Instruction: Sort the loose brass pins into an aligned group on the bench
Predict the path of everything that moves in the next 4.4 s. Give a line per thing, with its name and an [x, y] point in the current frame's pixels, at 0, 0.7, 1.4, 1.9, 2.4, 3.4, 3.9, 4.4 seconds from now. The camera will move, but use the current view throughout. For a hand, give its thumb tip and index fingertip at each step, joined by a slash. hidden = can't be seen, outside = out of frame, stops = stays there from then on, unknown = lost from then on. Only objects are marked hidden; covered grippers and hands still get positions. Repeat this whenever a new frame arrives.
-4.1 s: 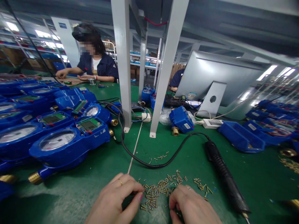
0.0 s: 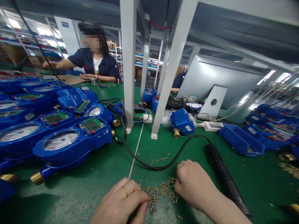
left hand: [141, 201]/[149, 202] [141, 202]/[150, 204] [143, 203]/[151, 206] [140, 198]/[148, 199] [138, 192]/[144, 192] [139, 190]/[146, 192] [162, 161]/[157, 155] [163, 159]/[160, 155]
right hand: [175, 176]/[181, 177] [196, 179]/[192, 179] [195, 175]/[195, 174] [184, 189]/[181, 189] [177, 180]/[175, 185] [196, 166]/[192, 169] [166, 158]/[169, 156] [164, 159]/[168, 156]

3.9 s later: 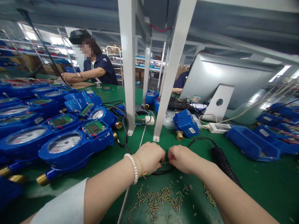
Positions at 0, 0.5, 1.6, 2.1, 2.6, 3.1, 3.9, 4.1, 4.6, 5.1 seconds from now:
handful of brass pins: hidden hidden hidden hidden hidden hidden hidden [139, 207] [127, 196] [123, 193]
left hand: [164, 164]/[159, 159] [165, 163]/[162, 159] [184, 163]/[186, 163] [130, 201]/[137, 199] [122, 207]/[124, 211] [144, 206]/[151, 209] [142, 195]/[144, 191] [142, 193]/[149, 204] [131, 178]/[133, 189] [126, 176]/[131, 184]
right hand: [168, 161]/[171, 159] [166, 163]/[170, 160] [196, 179]/[200, 167] [200, 169]/[197, 168] unknown

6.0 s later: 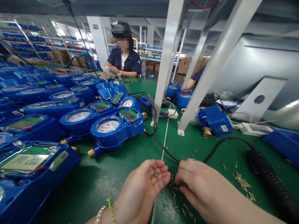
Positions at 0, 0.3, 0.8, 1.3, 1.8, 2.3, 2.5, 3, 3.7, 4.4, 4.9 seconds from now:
handful of brass pins: [154, 175] [152, 171] [158, 178] [152, 171] [149, 167] [157, 175] [153, 169] [153, 169] [154, 172] [155, 173] [152, 169]
left hand: [156, 162]/[162, 163] [151, 159]/[158, 160] [157, 161]/[166, 163] [152, 158]/[160, 159] [148, 155]/[154, 155] [156, 158]/[165, 159] [152, 159]/[158, 158] [152, 157]/[158, 158] [153, 159]/[159, 159] [156, 159]/[162, 159] [154, 158]/[159, 159]
right hand: [183, 183]/[181, 187] [179, 187]/[172, 184] [177, 172]/[173, 174] [176, 174]/[174, 178] [173, 176]/[170, 178] [174, 163]/[169, 165] [187, 170]/[184, 173] [183, 184]/[179, 187] [176, 170]/[172, 172] [180, 166]/[178, 168] [206, 202]/[190, 184]

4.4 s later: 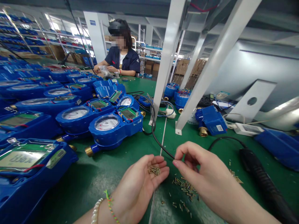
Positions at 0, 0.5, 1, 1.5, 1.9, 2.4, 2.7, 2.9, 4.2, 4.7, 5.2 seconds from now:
handful of brass pins: [154, 170] [151, 166] [153, 169] [154, 171] [156, 173] [164, 183] [161, 180] [160, 181] [159, 177] [164, 184] [159, 176]
left hand: [155, 157]/[160, 157] [152, 155]/[158, 156] [155, 158]/[161, 160] [156, 158]/[162, 161] [158, 160]/[165, 164] [166, 168]/[174, 172] [162, 166]/[170, 170] [162, 165]/[169, 169] [160, 163]/[166, 166] [164, 165]/[173, 170] [158, 164]/[164, 166]
right hand: [179, 164]/[176, 165] [202, 198]/[188, 181] [202, 200]/[193, 194] [211, 202]/[203, 201] [198, 200]/[195, 208] [195, 186]/[191, 191] [190, 191]/[190, 197] [190, 192]/[187, 195] [187, 193]/[185, 192] [185, 178]/[183, 178] [209, 193]/[196, 184]

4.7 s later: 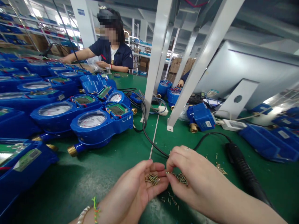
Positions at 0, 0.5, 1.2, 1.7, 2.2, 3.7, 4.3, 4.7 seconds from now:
handful of brass pins: [152, 180] [147, 172] [147, 172] [148, 175] [156, 183] [148, 175] [149, 176] [180, 182]
left hand: [152, 161]/[161, 166] [147, 161]/[152, 162] [149, 160]/[154, 162] [150, 162]/[156, 165] [158, 165]/[168, 169] [151, 163]/[158, 164] [152, 163]/[159, 164] [185, 171]/[188, 169]
right hand: [172, 173]/[170, 173] [195, 185]/[183, 178] [185, 190]/[179, 196] [179, 193]/[178, 190] [185, 166]/[178, 164] [174, 170]/[172, 172] [183, 166]/[182, 167] [268, 175]/[243, 166]

